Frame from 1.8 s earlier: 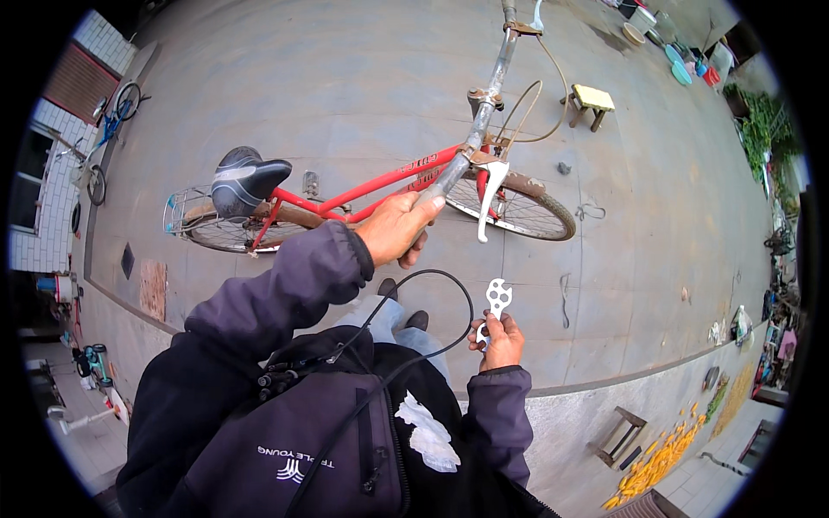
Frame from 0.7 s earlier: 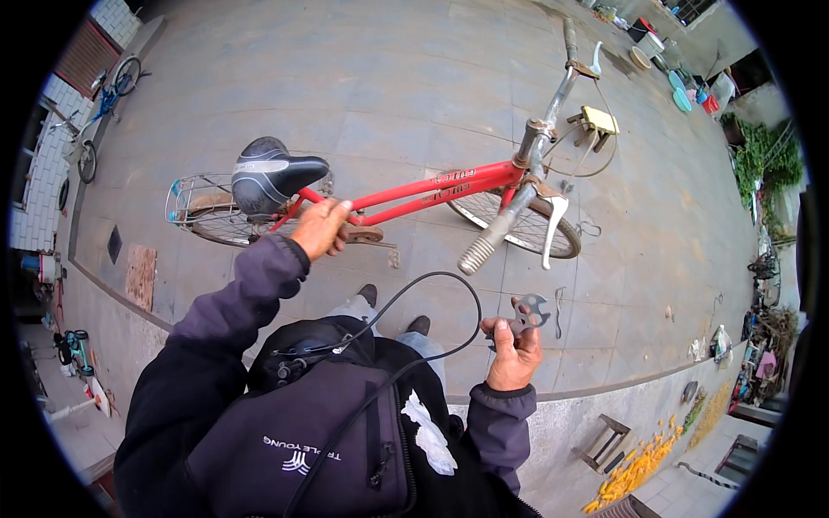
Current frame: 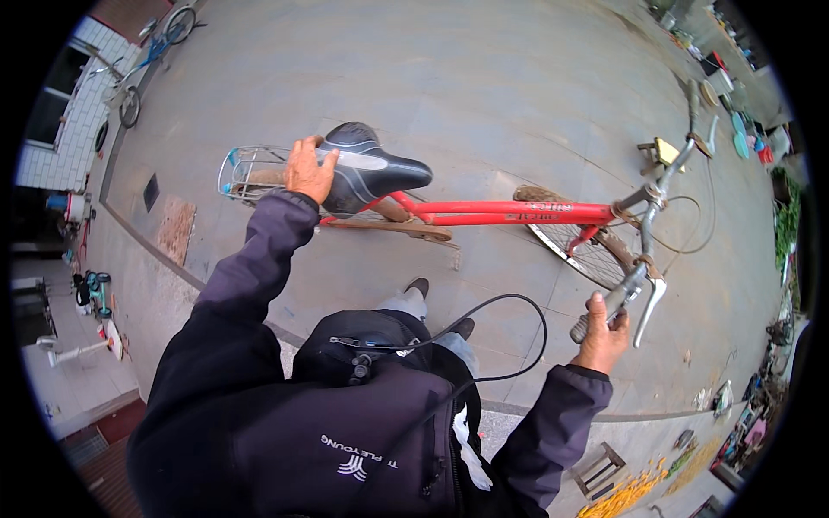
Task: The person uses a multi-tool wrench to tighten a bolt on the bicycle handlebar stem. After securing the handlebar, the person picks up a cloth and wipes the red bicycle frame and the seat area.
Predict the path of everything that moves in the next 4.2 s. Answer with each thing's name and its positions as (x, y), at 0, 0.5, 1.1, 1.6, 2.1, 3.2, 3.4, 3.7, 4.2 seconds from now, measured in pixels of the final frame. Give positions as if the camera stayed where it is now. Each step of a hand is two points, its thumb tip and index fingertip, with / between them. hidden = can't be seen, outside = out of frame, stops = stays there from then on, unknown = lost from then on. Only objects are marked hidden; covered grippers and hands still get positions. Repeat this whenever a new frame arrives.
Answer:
red bicycle: (460, 214) (441, 203) (457, 211) (461, 201) (462, 186) (462, 193) (458, 198) (438, 205) (430, 204)
silver multi-tool wrench: (623, 342) (641, 316) hidden hidden (656, 312) (648, 318) hidden hidden hidden
left hand: (335, 155)/(320, 141) (339, 154)/(314, 149) (335, 152)/(310, 160) (327, 152)/(338, 163) (326, 150)/(336, 163) (316, 158)/(324, 175) (318, 158)/(325, 176) stops
right hand: (596, 298)/(606, 299) (616, 321)/(624, 315) (627, 327)/(631, 324) (638, 310)/(636, 314) (628, 316)/(631, 319) (632, 318)/(627, 319) (631, 316)/(624, 318) (637, 317)/(626, 324) (635, 320)/(628, 333)

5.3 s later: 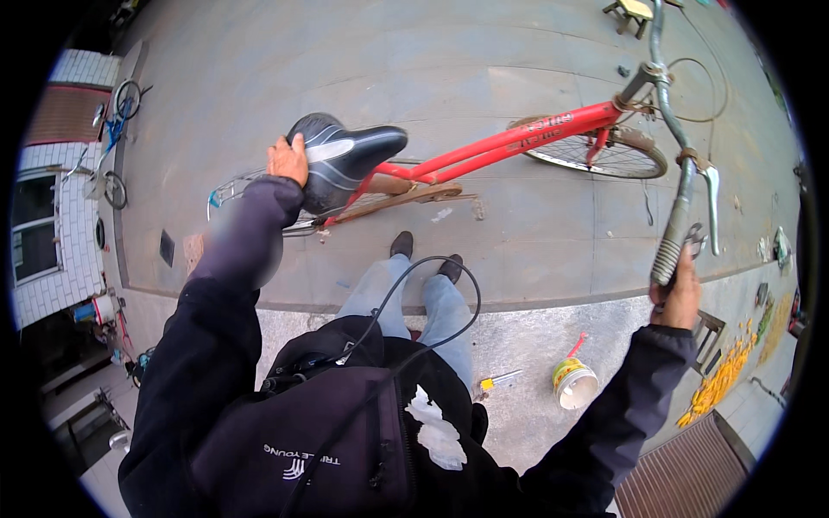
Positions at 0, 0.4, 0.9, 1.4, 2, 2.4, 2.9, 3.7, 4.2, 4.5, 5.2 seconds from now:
red bicycle: (447, 166) (458, 164) (474, 159) (481, 161) (475, 163) (479, 161) (480, 159) (478, 157) (482, 158) (484, 159) (446, 133)
silver multi-tool wrench: (689, 254) (607, 320) (558, 319) (474, 383) (489, 367) (498, 363) (503, 351) (504, 337) (527, 332) (508, 344) (392, 351)
left hand: (301, 135)/(282, 136) (341, 143)/(321, 122) (333, 142)/(324, 117) (346, 150)/(339, 124) (368, 160)/(359, 127) (374, 160)/(363, 129) (374, 159)/(362, 129) (374, 160)/(362, 129) (375, 158)/(362, 125) (364, 149)/(350, 115) (334, 107)/(328, 79)
right hand: (689, 245)/(666, 262) (620, 309)/(602, 297) (565, 316)/(554, 300) (485, 383)/(476, 372) (491, 366)/(484, 356) (500, 360)/(491, 352) (506, 347)/(496, 342) (507, 333)/(498, 329) (528, 330)/(518, 323) (511, 345)/(502, 339) (388, 349)/(387, 349)

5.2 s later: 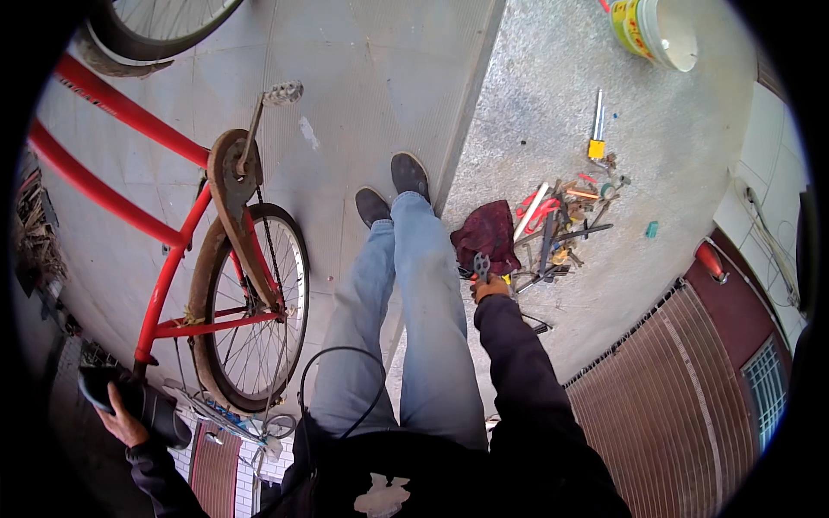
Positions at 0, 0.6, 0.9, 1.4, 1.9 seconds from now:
red bicycle: (149, 175) (123, 203) (113, 209) (113, 213) (127, 209)
silver multi-tool wrench: (482, 275) (555, 178) hidden hidden hidden
left hand: (107, 387)/(94, 380) (93, 424)/(79, 407) (90, 428)/(79, 412) (98, 427)/(85, 410) (102, 433)/(91, 419)
right hand: (477, 278)/(479, 275) (548, 195)/(555, 197) (518, 163)/(525, 167) (525, 205)/(542, 205) (506, 237)/(512, 225)

